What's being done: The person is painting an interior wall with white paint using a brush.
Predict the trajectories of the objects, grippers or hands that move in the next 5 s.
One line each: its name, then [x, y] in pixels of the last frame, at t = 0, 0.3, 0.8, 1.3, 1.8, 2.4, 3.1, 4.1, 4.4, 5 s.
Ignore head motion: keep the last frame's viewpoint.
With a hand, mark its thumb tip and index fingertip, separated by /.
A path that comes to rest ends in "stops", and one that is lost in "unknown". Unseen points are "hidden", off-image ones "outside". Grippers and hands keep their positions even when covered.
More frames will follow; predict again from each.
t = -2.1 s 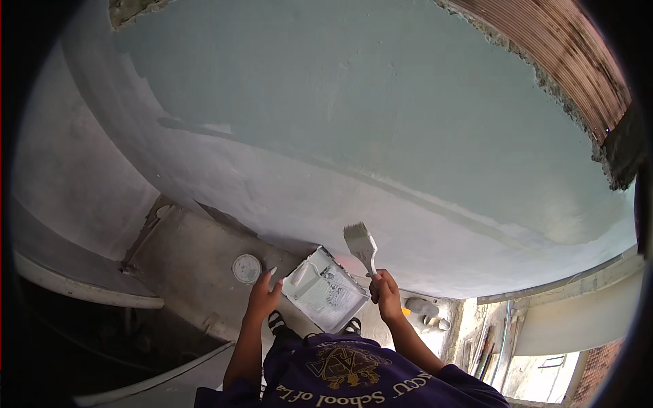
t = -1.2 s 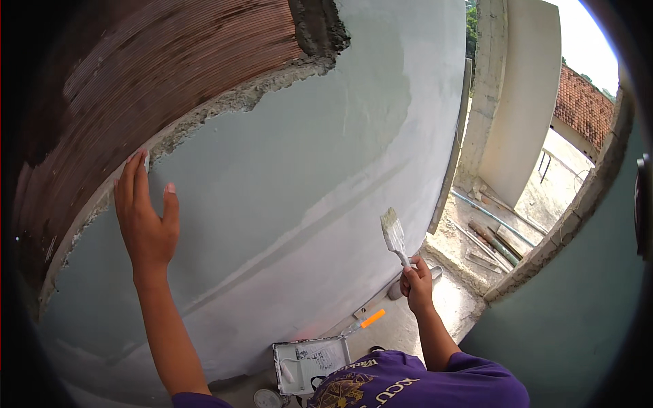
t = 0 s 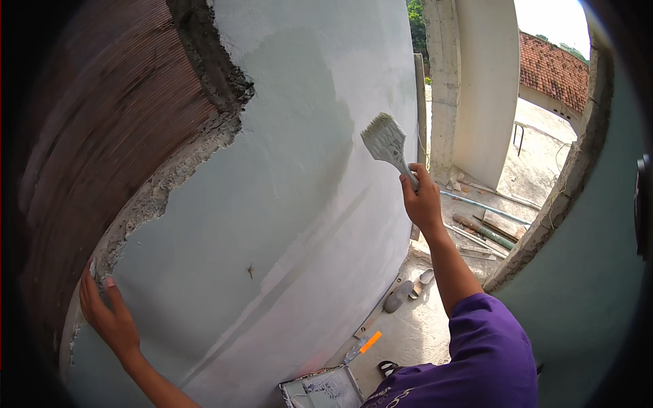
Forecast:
wide paint-covered brush: [393, 152] [379, 171] [378, 169] [379, 161] [375, 72] [367, 67] [358, 60] [371, 61] [369, 27] [363, 44]
left hand: [106, 281]/[89, 264] [106, 275]/[87, 261] [100, 274]/[83, 266] [84, 293]/[75, 287] [90, 292]/[78, 286] [96, 288]/[80, 282] stops
right hand: [405, 176]/[409, 170] [395, 186]/[398, 181] [394, 190]/[395, 183] [397, 181]/[395, 171] [395, 106]/[392, 87] [386, 98]/[384, 80] [384, 89]/[377, 69] [398, 73]/[391, 71] [399, 45]/[390, 43] [389, 65]/[383, 60]

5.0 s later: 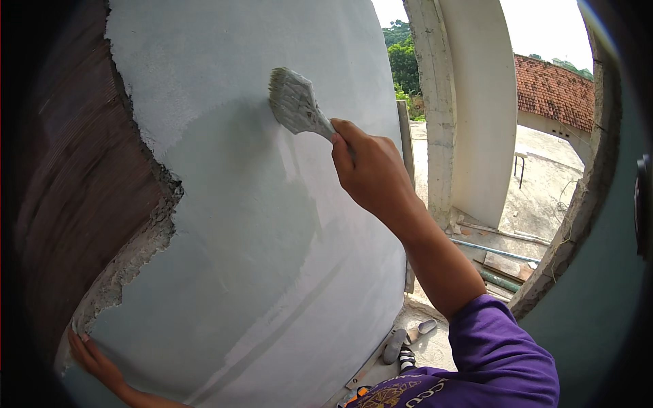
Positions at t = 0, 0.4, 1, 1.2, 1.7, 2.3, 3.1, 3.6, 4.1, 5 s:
wide paint-covered brush: [307, 113] [307, 104] [305, 106] [320, 145] [316, 138] [314, 133] [302, 119] [298, 105] [292, 107] [298, 100]
right hand: [339, 138]/[335, 130] [343, 129]/[340, 119] [338, 129]/[335, 123] [353, 162]/[350, 158] [350, 153]/[346, 149] [348, 148]/[348, 149] [336, 140]/[334, 139] [332, 124]/[329, 124] [328, 129]/[324, 124] [336, 132]/[336, 129]

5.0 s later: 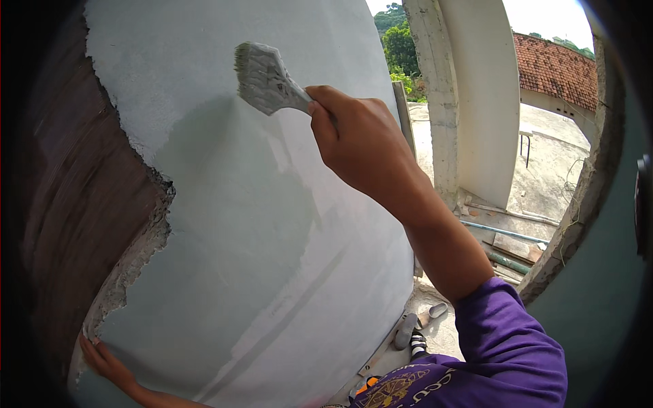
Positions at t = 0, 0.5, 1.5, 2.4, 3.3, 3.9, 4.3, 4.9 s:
wide paint-covered brush: [279, 89] [275, 86] [176, 161] [155, 177] [183, 130] [163, 186] [157, 201] [182, 165]
right hand: [319, 118]/[320, 114] [311, 109]/[309, 105] [231, 171]/[220, 153] [216, 181]/[204, 159] [233, 145]/[224, 127] [227, 208]/[206, 179] [217, 219]/[201, 191] [233, 184]/[223, 160]

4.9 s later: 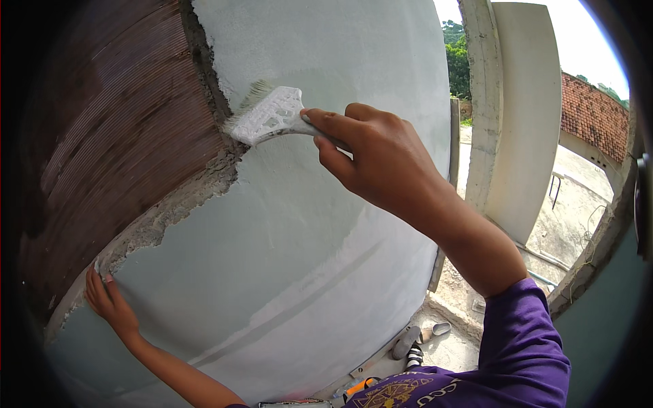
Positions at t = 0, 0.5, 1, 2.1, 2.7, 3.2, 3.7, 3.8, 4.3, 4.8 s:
wide paint-covered brush: [281, 115] [308, 107] [335, 113] [363, 118] [352, 96] [362, 119] [372, 119] [372, 107] [374, 113] [372, 125]
right hand: [329, 144]/[321, 123] [352, 135]/[344, 115] [374, 139]/[367, 120] [394, 143]/[391, 129] [385, 129]/[384, 116] [397, 145]/[391, 130] [396, 144]/[394, 129] [399, 138]/[397, 124] [402, 140]/[399, 127] [397, 153]/[396, 137]

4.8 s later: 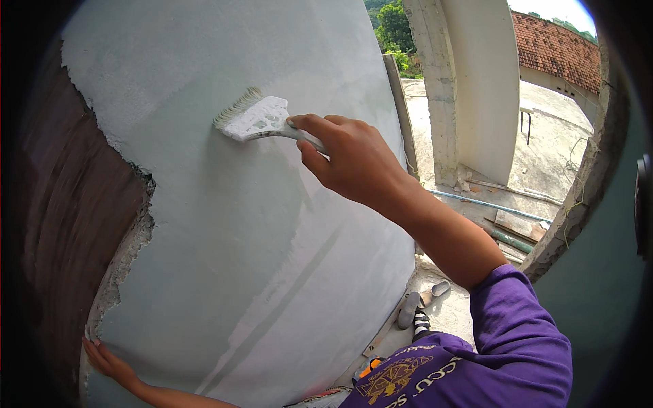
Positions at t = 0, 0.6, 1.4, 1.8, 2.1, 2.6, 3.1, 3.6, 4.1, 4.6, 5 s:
wide paint-covered brush: [267, 119] [258, 98] [265, 147] [267, 160] [257, 140] [260, 140] [257, 140] [254, 162] [268, 176] [286, 171] [285, 174]
right hand: [304, 142]/[301, 123] [294, 124]/[293, 106] [306, 174]/[300, 152] [303, 181]/[297, 160] [295, 166]/[289, 143] [298, 167]/[291, 143] [297, 167]/[289, 143] [295, 185]/[285, 159] [308, 202]/[298, 177] [324, 198]/[315, 173] [319, 192]/[310, 168]

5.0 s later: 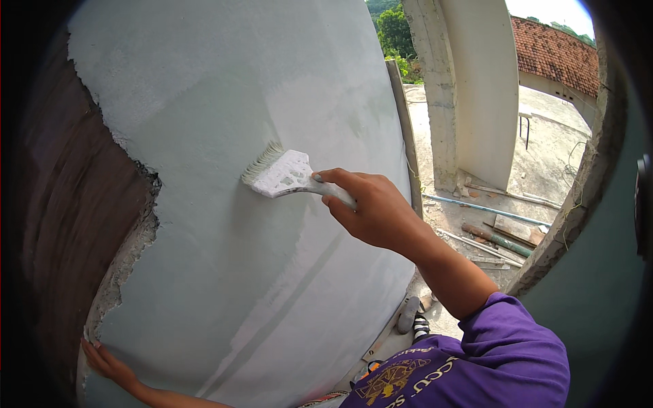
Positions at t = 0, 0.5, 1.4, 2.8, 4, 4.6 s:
wide paint-covered brush: [293, 175] [282, 168] [306, 201] [299, 133] [314, 149] [312, 135]
right hand: [327, 193]/[318, 170] [318, 195]/[311, 173] [343, 219]/[331, 200] [334, 164]/[325, 159] [346, 183]/[340, 174] [342, 168]/[336, 157]

